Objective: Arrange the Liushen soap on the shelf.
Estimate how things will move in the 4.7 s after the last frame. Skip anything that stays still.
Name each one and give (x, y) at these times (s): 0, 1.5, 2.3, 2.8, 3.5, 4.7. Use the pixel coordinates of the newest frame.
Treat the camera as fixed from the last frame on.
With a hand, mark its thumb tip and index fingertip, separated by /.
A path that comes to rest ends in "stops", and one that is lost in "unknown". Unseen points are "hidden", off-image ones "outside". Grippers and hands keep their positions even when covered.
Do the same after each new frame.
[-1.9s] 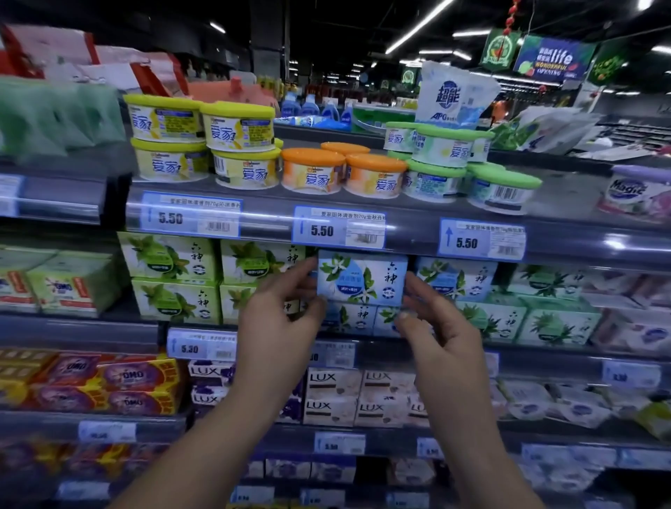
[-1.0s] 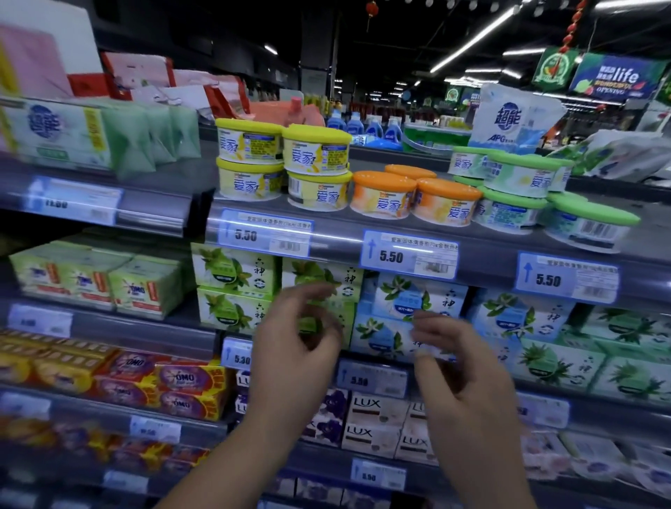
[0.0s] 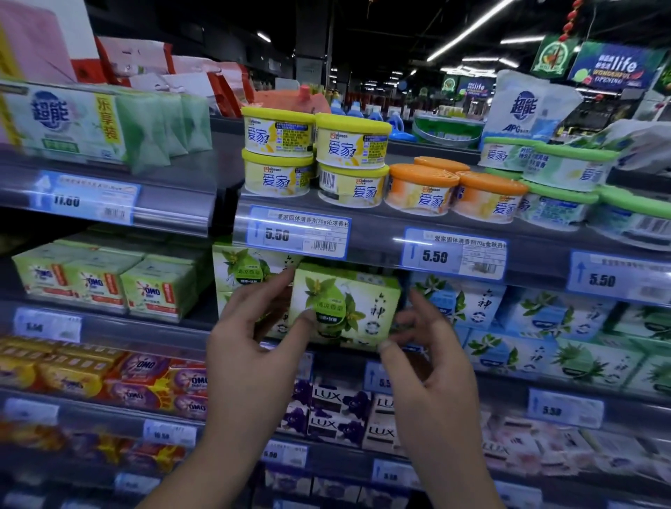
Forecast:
green Liushen soap box: (344, 306) (365, 368) (373, 353) (345, 334) (355, 287) (356, 283)
left hand: (311, 311)/(300, 269) (311, 332)/(304, 306) (276, 328)/(315, 321) (306, 342)/(294, 301) (322, 330)/(317, 281) (229, 288)/(206, 263)
right hand: (377, 335)/(400, 289) (432, 363)/(402, 325) (435, 345)/(409, 355) (396, 351)/(396, 334) (367, 350)/(378, 300) (292, 323)/(291, 295)

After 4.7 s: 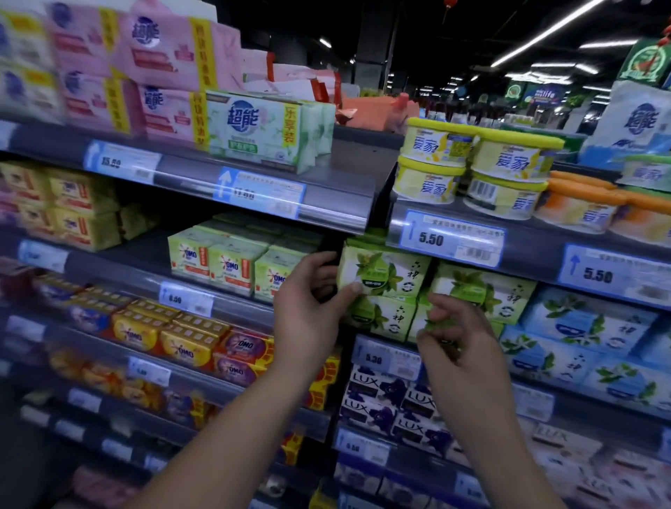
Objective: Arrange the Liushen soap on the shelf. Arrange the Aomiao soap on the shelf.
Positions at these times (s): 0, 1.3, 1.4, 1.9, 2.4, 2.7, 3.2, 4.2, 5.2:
green Liushen soap box: (383, 271) (325, 333) (308, 319) (230, 284) (252, 269) (241, 277) (295, 296) (383, 270) (384, 270)
left hand: (357, 284)/(334, 259) (266, 353)/(256, 329) (246, 336)/(236, 313) (189, 248)/(194, 251) (201, 257)/(196, 258) (196, 251)/(222, 266) (249, 312)/(232, 248) (355, 273)/(346, 253) (252, 294)/(254, 285)
right hand: (418, 325)/(423, 297) (362, 367)/(377, 355) (350, 352)/(361, 340) (270, 295)/(267, 301) (320, 271)/(288, 288) (296, 280)/(284, 283) (355, 316)/(352, 304) (385, 319)/(392, 297) (280, 293)/(291, 291)

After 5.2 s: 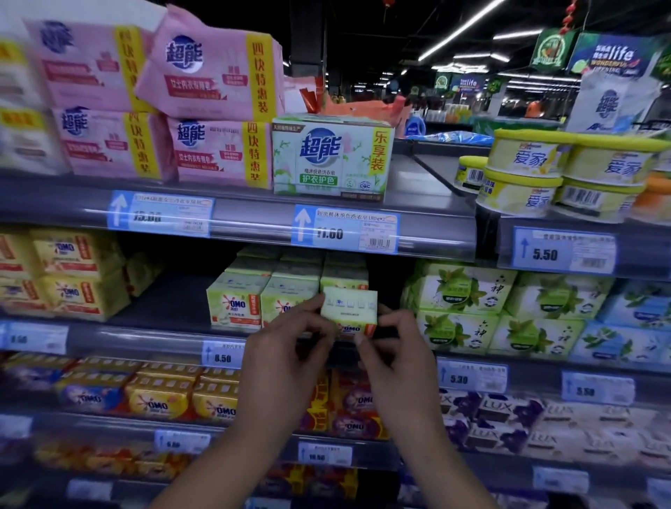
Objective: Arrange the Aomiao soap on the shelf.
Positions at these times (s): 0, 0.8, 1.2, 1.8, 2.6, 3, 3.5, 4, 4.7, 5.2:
light green OMO soap bar: (349, 313) (357, 340) (351, 332) (349, 339) (361, 312) (358, 311) (357, 313) (361, 305) stops
light green OMO soap bar: (287, 299) (287, 299) (287, 299) (287, 299) (287, 299) (287, 299) (287, 299) (289, 305) (274, 300) (264, 332)
left hand: (329, 339)/(338, 330) (312, 327)/(327, 302) (304, 327)/(323, 305) (342, 374)/(317, 293) (344, 328)/(336, 297) (341, 330)/(340, 290) (332, 347)/(332, 300) (276, 333)/(266, 286) (269, 313)/(242, 266) (241, 313)/(237, 342)
right hand: (356, 331)/(370, 327) (361, 334)/(327, 341) (380, 318)/(373, 312) (371, 361)/(384, 285) (376, 338)/(373, 299) (363, 346)/(375, 297) (364, 351)/(375, 309) (283, 346)/(321, 291) (295, 315)/(310, 296) (292, 325)/(299, 336)

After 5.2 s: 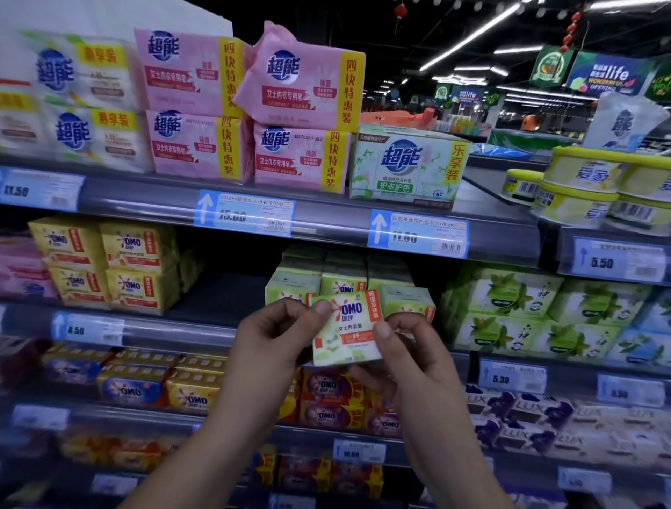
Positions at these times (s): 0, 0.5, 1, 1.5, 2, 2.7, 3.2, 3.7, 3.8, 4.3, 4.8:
light green OMO soap bar: (347, 327) (365, 326) (374, 333) (399, 344) (380, 341) (351, 303) (344, 297) stops
light green OMO soap bar: (291, 289) (291, 289) (291, 289) (291, 289) (291, 289) (291, 289) (291, 289) (286, 299) (282, 295) (261, 321) (281, 327)
left hand: (329, 309)/(319, 337) (362, 341)/(339, 299) (374, 386)/(346, 303) (397, 388)/(350, 318) (358, 348)/(351, 317) (335, 317)/(322, 283) (293, 330)/(277, 290) (286, 320)/(272, 269) (278, 315)/(266, 265) (257, 322)/(246, 291) (277, 348)/(242, 289)
right hand: (381, 320)/(375, 332) (390, 352)/(392, 343) (382, 389)/(398, 357) (448, 330)/(404, 317) (408, 336)/(396, 339) (359, 344)/(374, 300) (342, 342)/(347, 306) (294, 332)/(320, 288) (292, 329)/(317, 287) (293, 317)/(297, 299) (326, 315)/(313, 306)

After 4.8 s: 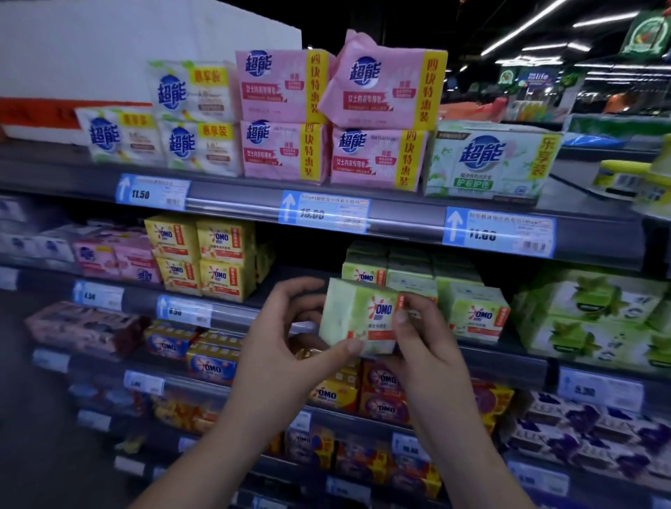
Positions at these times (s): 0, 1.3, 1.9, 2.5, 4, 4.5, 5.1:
light green OMO soap bar: (361, 318) (322, 288) (326, 284) (344, 290) (357, 291) stops
yellow OMO soap bar: (225, 239) (225, 239) (225, 239) (225, 239) (236, 262) (249, 297) (245, 290)
left hand: (357, 337)/(323, 281) (313, 313)/(320, 267) (318, 297)/(315, 275) (332, 304)/(327, 282) (204, 276)/(201, 241) (236, 318)/(207, 299) (213, 278)/(223, 283)
right hand: (398, 309)/(386, 300) (369, 304)/(355, 297) (353, 296)/(358, 284) (357, 317)/(369, 282) (238, 282)/(250, 247) (254, 325)/(262, 281) (259, 290)/(261, 287)

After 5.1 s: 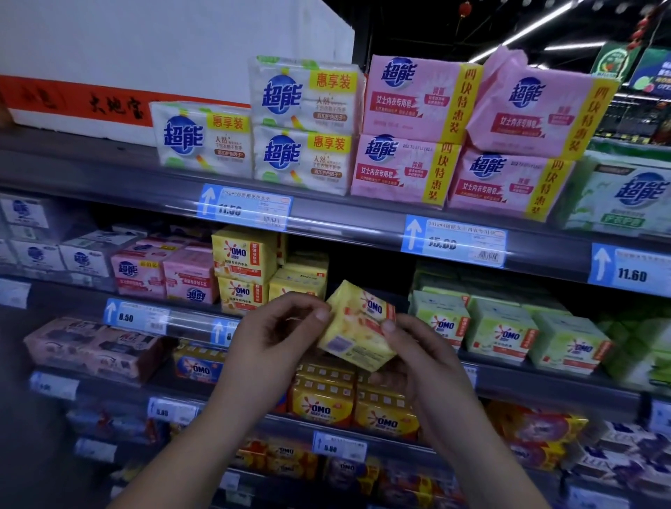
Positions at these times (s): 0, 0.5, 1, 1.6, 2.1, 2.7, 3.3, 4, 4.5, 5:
yellow OMO soap bar: (358, 325) (343, 327) (344, 312) (331, 291) (309, 264) (300, 261) stops
yellow OMO soap bar: (243, 253) (243, 253) (243, 253) (243, 253) (243, 253) (243, 253) (229, 255) (150, 325) (148, 325) (152, 299)
left hand: (330, 313)/(331, 317) (328, 298)/(330, 312) (329, 345)/(305, 269) (304, 304)/(305, 269) (291, 307)/(296, 269) (220, 276)/(216, 263) (236, 282)/(217, 241) (130, 326)/(123, 336) (131, 361)/(121, 308) (103, 339)/(115, 257)
right hand: (386, 329)/(370, 321) (376, 325)/(362, 302) (362, 346)/(375, 284) (339, 300)/(363, 276) (318, 270)/(335, 255) (307, 263)/(323, 256) (307, 278)/(325, 273) (155, 312)/(182, 303) (173, 359)/(174, 326) (195, 286)/(162, 289)

